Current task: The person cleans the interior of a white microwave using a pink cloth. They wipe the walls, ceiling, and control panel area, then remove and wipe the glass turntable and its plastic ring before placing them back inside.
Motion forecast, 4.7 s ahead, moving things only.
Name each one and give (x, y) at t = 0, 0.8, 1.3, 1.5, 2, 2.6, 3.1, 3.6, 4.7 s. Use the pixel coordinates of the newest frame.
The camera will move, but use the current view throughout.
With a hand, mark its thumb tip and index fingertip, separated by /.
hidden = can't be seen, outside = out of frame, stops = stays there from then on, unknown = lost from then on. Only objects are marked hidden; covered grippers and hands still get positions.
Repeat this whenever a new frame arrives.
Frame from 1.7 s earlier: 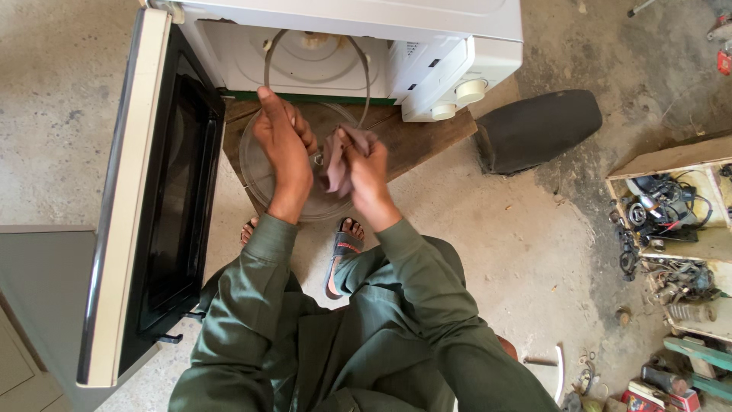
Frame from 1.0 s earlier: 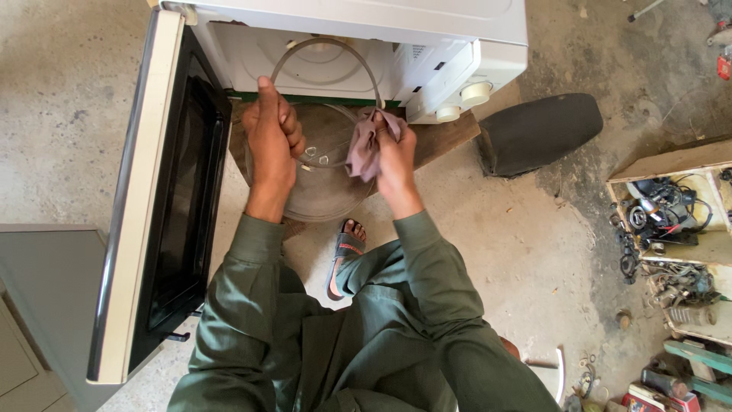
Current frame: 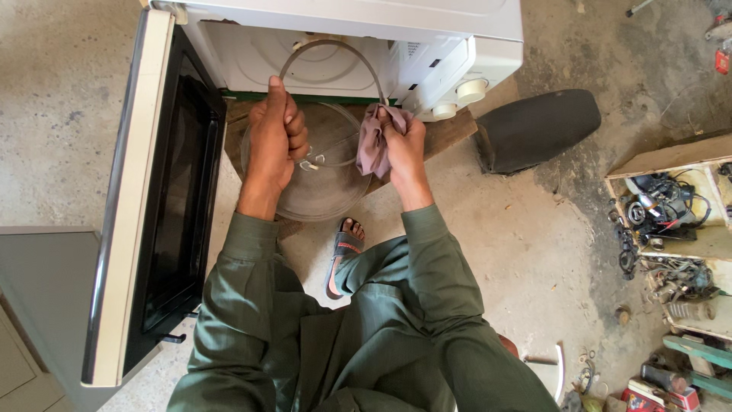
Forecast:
pink cloth: (376, 141) (346, 158) (375, 143) (374, 146) (361, 153) (331, 155) (361, 144) (390, 126) (368, 145)
plastic roller ring: (329, 103) (319, 83) (323, 113) (321, 128) (318, 94) (313, 73) (332, 68) (343, 78) (370, 100)
left hand: (272, 79)/(281, 121) (257, 83)/(280, 119) (255, 77)/(294, 99) (280, 78)/(295, 108) (244, 85)/(261, 101) (287, 110)/(294, 108) (307, 112)/(317, 118) (306, 106)/(316, 119) (344, 125)/(342, 165)
right hand: (383, 111)/(377, 110) (354, 133)/(344, 133) (378, 121)/(371, 119) (372, 124)/(366, 124) (357, 128)/(352, 139) (339, 153)/(338, 129) (369, 130)/(354, 118) (403, 112)/(391, 106) (374, 122)/(375, 113)

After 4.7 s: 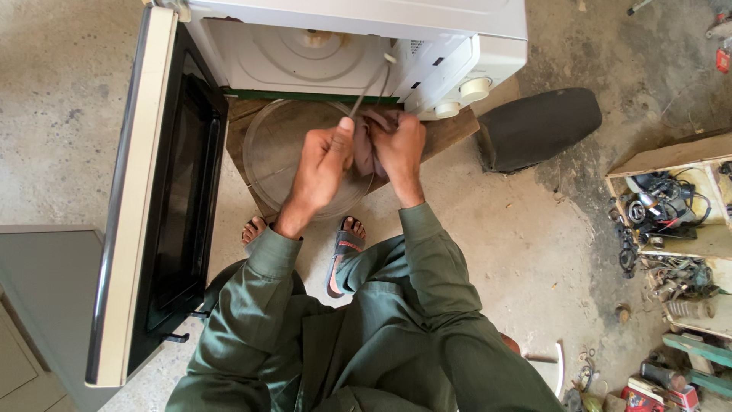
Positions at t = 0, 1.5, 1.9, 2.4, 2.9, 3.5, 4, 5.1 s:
pink cloth: (368, 143) (383, 120) (376, 122) (395, 117) (357, 159) (360, 145) (367, 130) (376, 127)
plastic roller ring: (371, 97) (397, 127) (372, 116) (383, 114) (369, 113) (360, 136) (383, 121) (380, 115)
left hand: (345, 123)/(343, 164) (372, 159)/(342, 191) (349, 124)/(353, 147) (357, 133)/(348, 163) (347, 139)/(339, 166) (312, 130)/(321, 156) (353, 140)/(327, 167) (352, 125)/(338, 160)
right hand: (374, 119)/(375, 111) (391, 109)/(389, 97) (377, 112)/(387, 91) (406, 108)/(413, 99) (343, 129)/(337, 134) (363, 124)/(357, 125) (371, 117)/(369, 116) (385, 109)/(385, 110)

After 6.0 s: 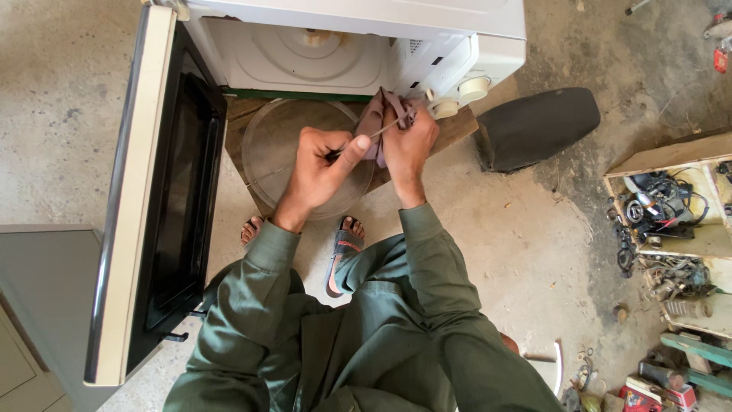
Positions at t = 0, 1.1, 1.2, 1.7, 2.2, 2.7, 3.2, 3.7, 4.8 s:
pink cloth: (381, 124) (366, 130) (359, 150) (360, 152) (355, 149) (378, 150) (374, 124) (399, 121) (364, 141)
plastic roller ring: (387, 125) (391, 108) (387, 105) (385, 113) (380, 106) (332, 82) (344, 125) (328, 111) (317, 106)
left hand: (366, 138)/(340, 163) (362, 138)/(350, 165) (356, 139)/(349, 164) (352, 148)/(343, 166) (350, 136)/(344, 175) (309, 100)/(322, 134) (325, 120)/(320, 152) (260, 87)/(279, 125) (236, 77)/(270, 90)
right hand: (391, 109)/(393, 111) (373, 125)/(368, 109) (358, 125)/(348, 111) (358, 125)/(351, 117) (355, 128)/(350, 122) (376, 127)/(363, 115) (394, 112)/(386, 87) (414, 102)/(400, 92) (377, 116)/(362, 107)

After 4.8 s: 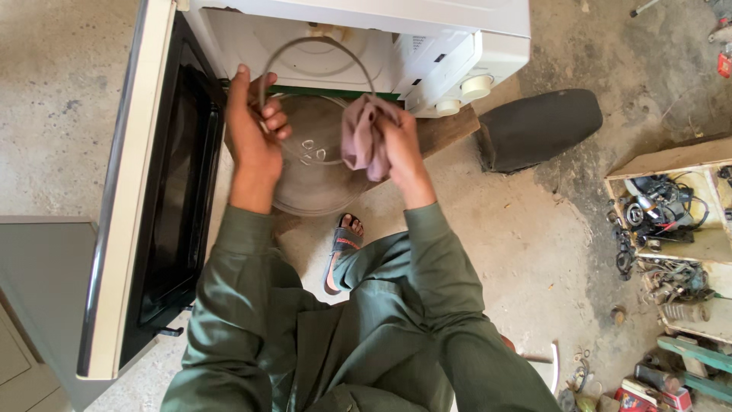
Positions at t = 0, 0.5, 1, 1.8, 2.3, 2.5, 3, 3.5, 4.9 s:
pink cloth: (365, 137) (355, 136) (360, 141) (324, 163) (369, 168) (356, 163) (367, 128) (368, 133) (373, 135)
plastic roller ring: (318, 101) (309, 84) (316, 104) (292, 91) (304, 80) (313, 73) (327, 53) (313, 36) (316, 41)
left hand: (237, 71)/(271, 84) (243, 77)/(271, 98) (256, 74)/(280, 97) (231, 76)/(253, 104) (225, 76)/(252, 99) (238, 74)/(263, 91) (294, 68)/(298, 66) (292, 49)/(289, 41) (317, 74)/(321, 52)
right hand: (378, 113)/(363, 103) (371, 124)/(358, 119) (369, 115)/(355, 107) (335, 146)/(325, 134) (374, 131)/(365, 134) (360, 136)/(344, 129) (374, 105)/(363, 101) (376, 105)/(363, 104) (382, 101)/(369, 107)

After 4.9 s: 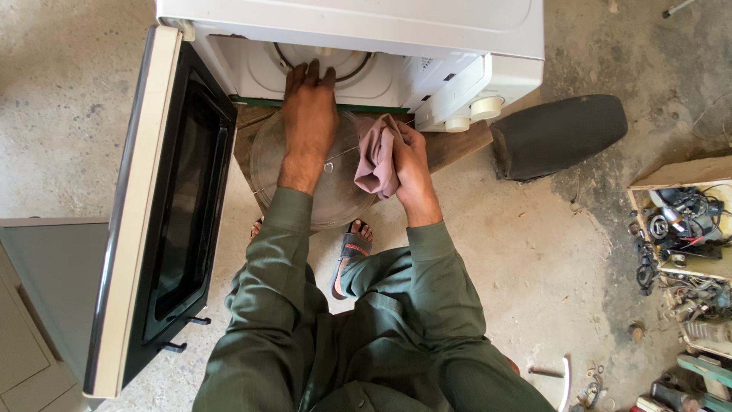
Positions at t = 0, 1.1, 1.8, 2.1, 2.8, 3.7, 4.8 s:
pink cloth: (379, 156) (382, 162) (365, 181) (364, 186) (395, 172) (357, 157) (296, 162)
glass turntable plate: (316, 166) (316, 166) (319, 168) (320, 169) (336, 154) (320, 142) (336, 144)
left hand: (324, 92)/(329, 70) (350, 109)/(322, 74) (282, 154)/(250, 134) (285, 159)/(248, 136) (247, 103)/(297, 114) (258, 122)/(313, 93) (290, 121)/(344, 107)
right hand: (389, 123)/(376, 127) (391, 131)/(392, 132) (373, 156)/(389, 148) (363, 162)/(383, 154) (393, 148)/(387, 139) (364, 131)/(366, 124) (282, 166)/(273, 152)

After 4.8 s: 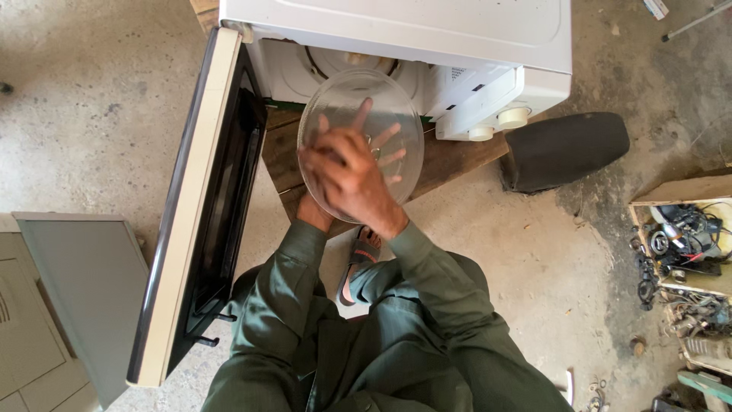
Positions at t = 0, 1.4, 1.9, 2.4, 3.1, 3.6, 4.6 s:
pink cloth: (328, 160) (388, 129) (387, 127) (378, 131) (358, 142) (362, 143) (347, 185)
glass turntable plate: (360, 145) (376, 166) (375, 163) (362, 152) (372, 153) (354, 140) (345, 133)
left hand: (321, 122)/(375, 110) (352, 130)/(396, 133) (349, 127)/(395, 129) (329, 118)/(377, 113) (385, 162)/(372, 113) (305, 114)/(368, 105) (286, 122)/(350, 92)
right hand: (314, 164)/(308, 150) (394, 105)/(391, 94) (393, 104)/(388, 93) (384, 111)/(380, 98) (359, 126)/(351, 113) (364, 129)/(359, 116) (329, 190)/(322, 179)

